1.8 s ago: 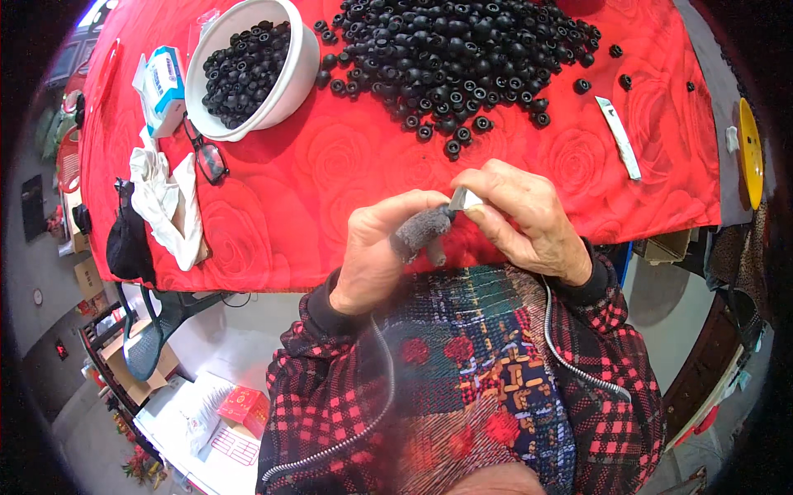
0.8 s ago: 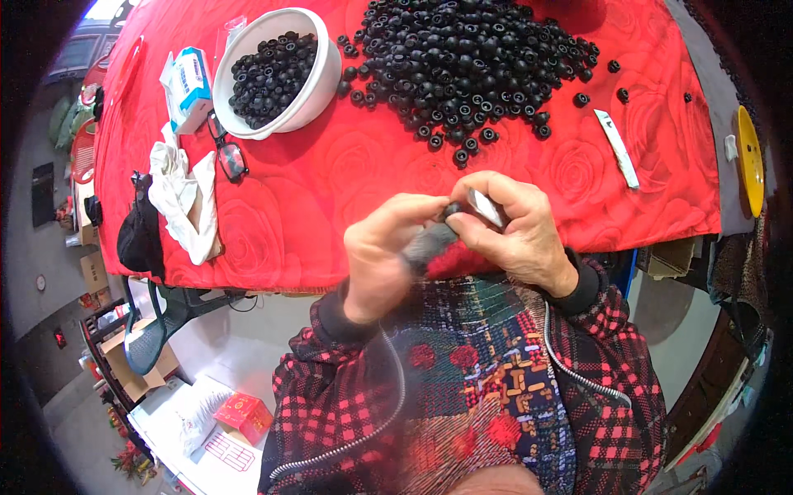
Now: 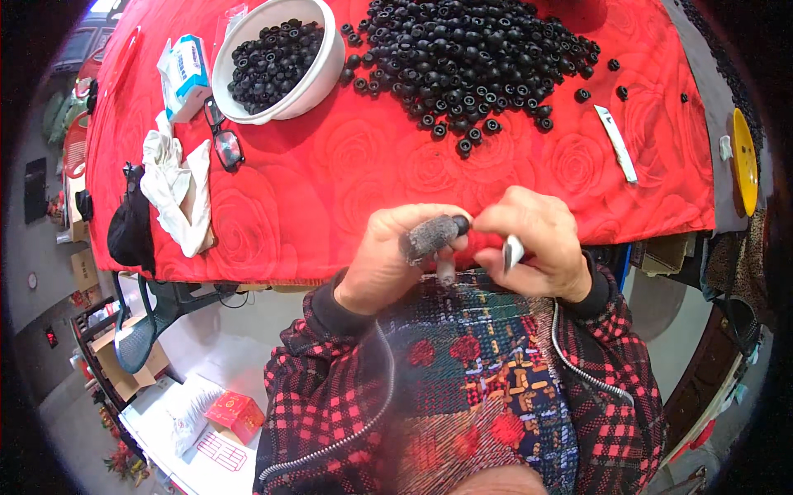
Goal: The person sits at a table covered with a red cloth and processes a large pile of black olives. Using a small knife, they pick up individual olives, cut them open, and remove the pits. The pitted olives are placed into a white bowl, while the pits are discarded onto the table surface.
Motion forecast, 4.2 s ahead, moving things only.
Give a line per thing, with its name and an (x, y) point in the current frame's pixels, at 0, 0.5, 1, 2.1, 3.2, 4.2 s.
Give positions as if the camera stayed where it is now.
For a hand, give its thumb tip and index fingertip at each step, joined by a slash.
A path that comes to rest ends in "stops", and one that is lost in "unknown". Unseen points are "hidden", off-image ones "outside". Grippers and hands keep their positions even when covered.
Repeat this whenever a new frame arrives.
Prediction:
small knife with white-wrapped handle: (512, 252) (475, 201) (476, 202) (473, 191) (474, 191) (481, 214)
black olive: (460, 225) (460, 220) (462, 218) (457, 207) stops
left hand: (442, 226)/(464, 215) (437, 222)/(460, 207) (441, 218)/(462, 203) (435, 200)/(461, 200) (438, 202)/(461, 194) (449, 204)/(466, 207)
right hand: (484, 246)/(479, 212) (482, 213)/(475, 188) (481, 214)/(474, 194) (481, 204)/(473, 181) (482, 203)/(472, 183) (468, 221)/(466, 190)

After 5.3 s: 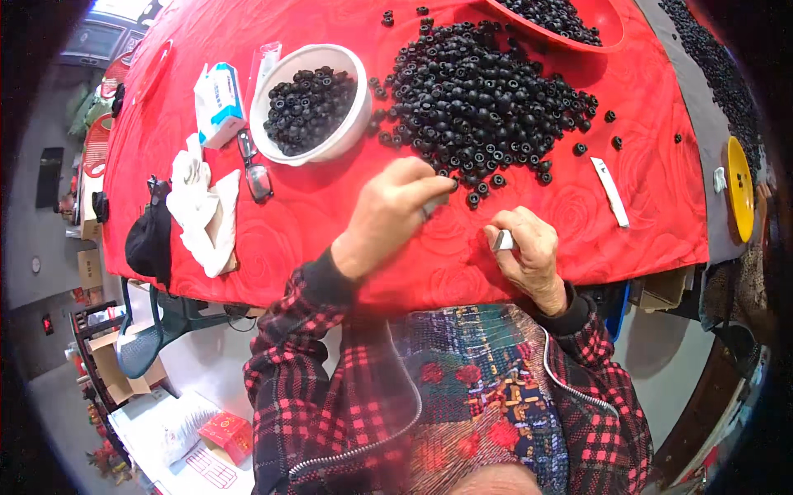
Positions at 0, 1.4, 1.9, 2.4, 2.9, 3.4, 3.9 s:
small knife with white-wrapped handle: (503, 240) (500, 286) (514, 312) (513, 256) (491, 251) stops
black olive: (451, 186) (469, 265) (477, 276) (474, 266) stops
left hand: (430, 195)/(443, 180) (465, 277)/(476, 273) (470, 283)/(485, 271) (471, 279)/(483, 258) (469, 276)/(482, 254) (466, 274)/(481, 254) (462, 260)/(475, 249)
right hand: (490, 230)/(499, 224) (474, 278)/(473, 254) (482, 288)/(484, 266) (501, 272)/(501, 235) (493, 264)/(492, 235) stops

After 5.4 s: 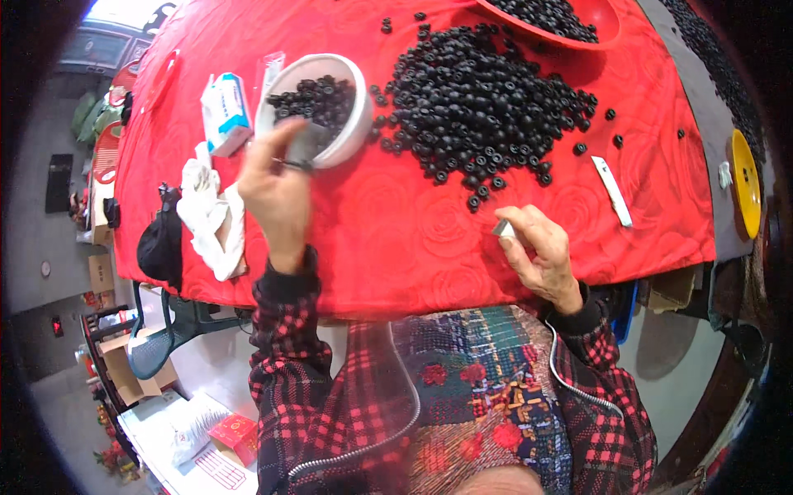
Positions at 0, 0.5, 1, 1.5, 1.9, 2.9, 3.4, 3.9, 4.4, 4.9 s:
small knife with white-wrapped handle: (504, 229) (507, 230) (505, 255) (501, 276) (497, 297) (486, 257) (483, 258) (484, 256) (491, 272) (474, 273)
black olive: (473, 203) (472, 205) (470, 259) (471, 278) (469, 285) (472, 273) (470, 270) (472, 266) (451, 238) (462, 258)
left hand: (318, 144)/(306, 125) (472, 213)/(472, 198) (467, 254)/(474, 230) (464, 288)/(471, 283) (466, 288)/(477, 288) (463, 282)/(476, 263) (460, 276)/(473, 261) (460, 269)/(474, 263) (439, 242)/(456, 234) (449, 263)/(462, 247)
right hand: (504, 235)/(501, 211) (506, 237)/(506, 210) (489, 276)/(484, 240) (474, 290)/(467, 267) (474, 299)/(463, 269) (488, 269)/(482, 244) (485, 269)/(481, 248) (487, 266)/(479, 246) (486, 285)/(477, 259) (476, 283)/(465, 247)

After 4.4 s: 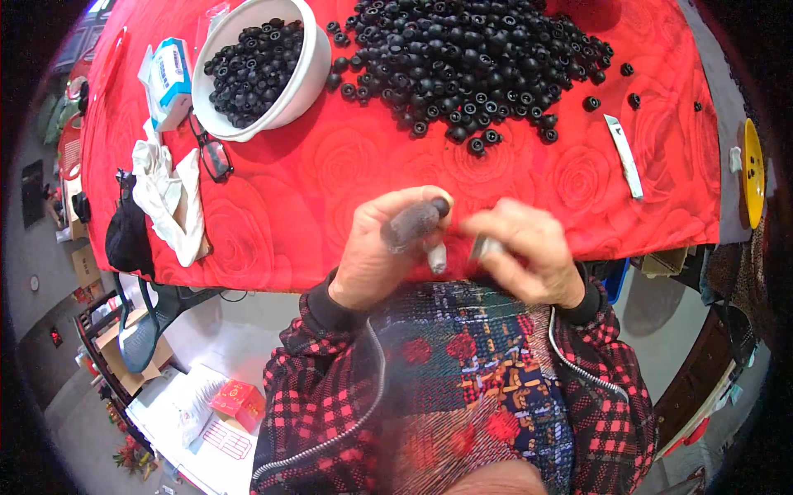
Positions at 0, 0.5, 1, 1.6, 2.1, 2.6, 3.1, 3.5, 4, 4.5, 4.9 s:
small knife with white-wrapped handle: (487, 247) (468, 251) (475, 225) (469, 225) (491, 193) (492, 197) (488, 193) (503, 202) (481, 214) stops
black olive: (439, 207) (454, 232) (445, 239) (449, 231) hidden hidden hidden hidden hidden hidden hidden
black olive: hidden hidden hidden hidden hidden hidden hidden (449, 205) (456, 226) stops
left hand: (424, 209)/(445, 199) (436, 237)/(453, 217) (439, 254)/(448, 226) (443, 246)/(451, 219) (218, 101)/(203, 79) (423, 139)/(424, 122) (423, 130)/(417, 116) (442, 215)/(452, 195) (443, 240)/(461, 214) (451, 236)/(461, 210) (442, 238)/(461, 215)
right hand: (481, 261)/(472, 232) (469, 260)/(457, 222) (475, 240)/(471, 205) (470, 241)/(465, 210) (488, 208)/(482, 180) (489, 207)/(485, 179) (487, 205)/(480, 177) (496, 217)/(493, 188) (483, 230)/(479, 199) stops

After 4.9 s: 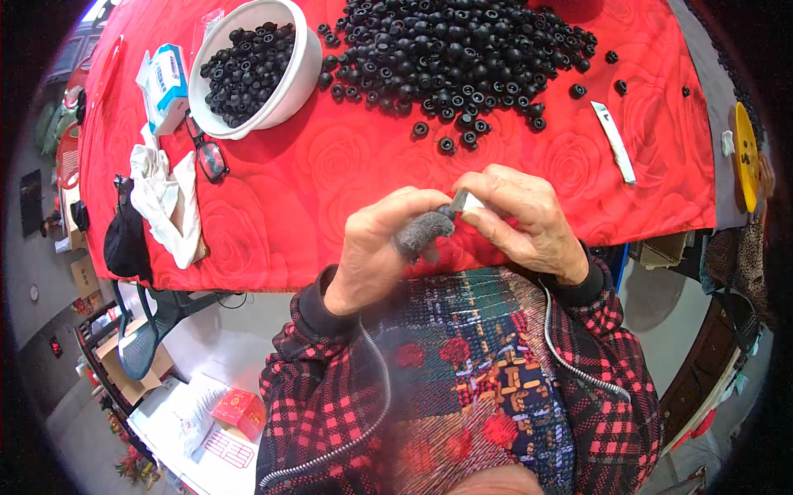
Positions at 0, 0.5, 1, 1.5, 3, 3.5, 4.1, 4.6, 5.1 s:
small knife with white-wrapped handle: (467, 202) (467, 209) (477, 214) (474, 210) (468, 202) (480, 262) (473, 203) (459, 201) (460, 203)
black olive: (446, 212) (445, 211) (437, 201) (432, 214) (438, 208) (450, 250) (440, 222) (443, 219) (446, 220)
left hand: (432, 230)/(449, 205) (425, 209)/(436, 188) (427, 211)/(439, 190) (426, 228)/(434, 201) (430, 218)/(428, 189) (437, 243)/(453, 251) (420, 230)/(445, 215) (424, 226)/(446, 210) (426, 222)/(449, 212)
right hand: (468, 216)/(464, 191) (468, 234)/(457, 212) (472, 229)/(453, 187) (469, 231)/(460, 190) (440, 224)/(443, 191) (461, 264)/(445, 232) (477, 224)/(464, 185) (467, 216)/(458, 185) (470, 214)/(458, 190)

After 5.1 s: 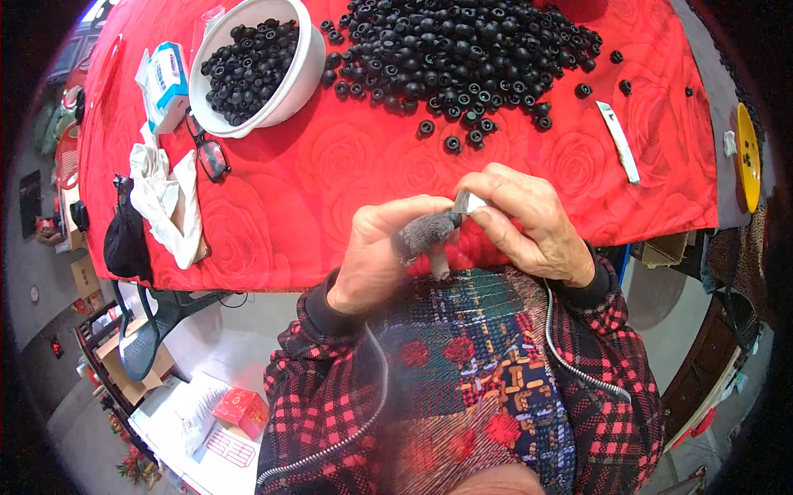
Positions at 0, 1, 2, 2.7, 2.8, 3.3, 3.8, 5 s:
small knife with white-wrapped handle: (468, 203) (490, 223) (498, 188) (483, 235) (476, 237) (489, 247) (491, 215) (464, 210)
black olive: (426, 127) (426, 127) (432, 135) (452, 234) (453, 236) (459, 236) (446, 215) (444, 210)
left hand: (434, 222)/(457, 211) (317, 165)/(335, 146) (440, 147)/(436, 128) (448, 255)/(461, 237) (446, 248)/(457, 241) (442, 232)/(465, 235) (436, 222)/(455, 204) (425, 216)/(450, 201)
right hand: (479, 214)/(467, 190) (470, 213)/(477, 198) (484, 192)/(490, 169) (474, 240)/(455, 212) (472, 243)/(452, 214) (473, 248)/(457, 220) (481, 235)/(467, 193) (474, 223)/(465, 194)

